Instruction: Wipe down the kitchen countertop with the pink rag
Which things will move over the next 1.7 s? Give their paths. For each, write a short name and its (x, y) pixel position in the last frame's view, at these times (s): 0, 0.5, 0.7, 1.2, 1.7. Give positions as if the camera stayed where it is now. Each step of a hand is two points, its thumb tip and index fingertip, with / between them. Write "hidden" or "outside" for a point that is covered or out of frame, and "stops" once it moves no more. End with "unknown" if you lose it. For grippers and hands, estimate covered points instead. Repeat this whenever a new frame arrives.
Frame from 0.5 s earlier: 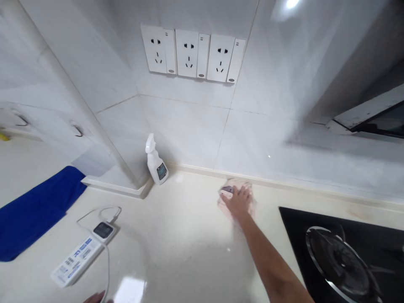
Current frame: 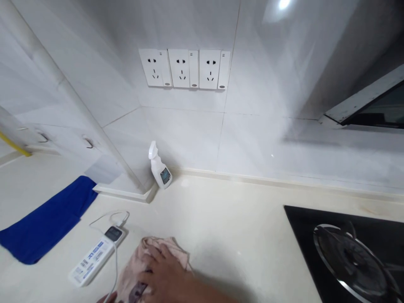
pink rag with purple band: (153, 268) (280, 236) (264, 235) outside (288, 270)
right hand: (142, 294)/(141, 271) (269, 230)/(274, 221) (251, 230)/(259, 222) outside (274, 264)/(281, 251)

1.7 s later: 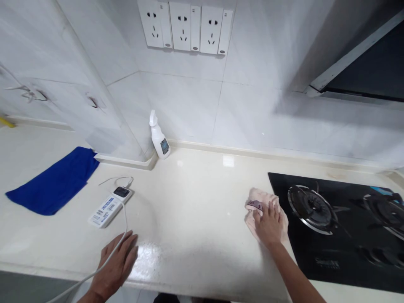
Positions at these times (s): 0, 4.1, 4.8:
pink rag with purple band: (264, 215) (176, 172) (150, 239)
left hand: (133, 250)/(136, 237) (131, 256)/(137, 240) (128, 260)/(117, 241)
right hand: (255, 211)/(261, 203) (166, 173)/(167, 165) (127, 273)/(114, 254)

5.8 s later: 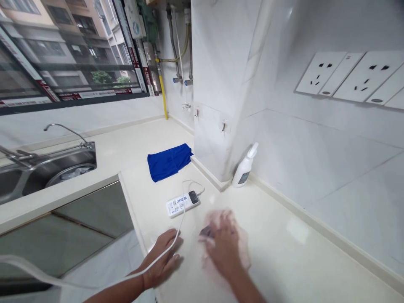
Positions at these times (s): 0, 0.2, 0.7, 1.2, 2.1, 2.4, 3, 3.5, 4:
pink rag with purple band: (224, 242) (192, 277) (319, 258) (247, 282) outside (158, 258) outside outside (202, 265)
left hand: (176, 257)/(180, 239) (175, 255)/(180, 240) (176, 251)/(181, 237) (180, 250)/(183, 237) outside/(224, 279) (165, 252)/(168, 235) outside outside (219, 245)/(223, 234)
right hand: (207, 242)/(211, 223) outside/(166, 279) (312, 245)/(317, 239) (232, 271)/(242, 255) unknown

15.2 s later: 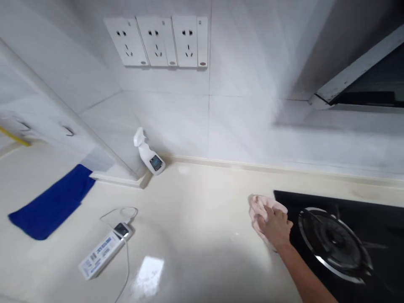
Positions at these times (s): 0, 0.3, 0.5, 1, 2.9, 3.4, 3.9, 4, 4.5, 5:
pink rag with purple band: (265, 217) (258, 191) (236, 182) (168, 190) (285, 251) outside (286, 280) (281, 278) (262, 235) (216, 183)
right hand: (261, 215)/(264, 207) (252, 185)/(256, 182) (227, 179)/(231, 175) (160, 200)/(159, 193) (288, 272)/(290, 255) outside outside/(334, 289) (308, 299)/(308, 276) (258, 244)/(260, 229) (207, 189)/(209, 179)

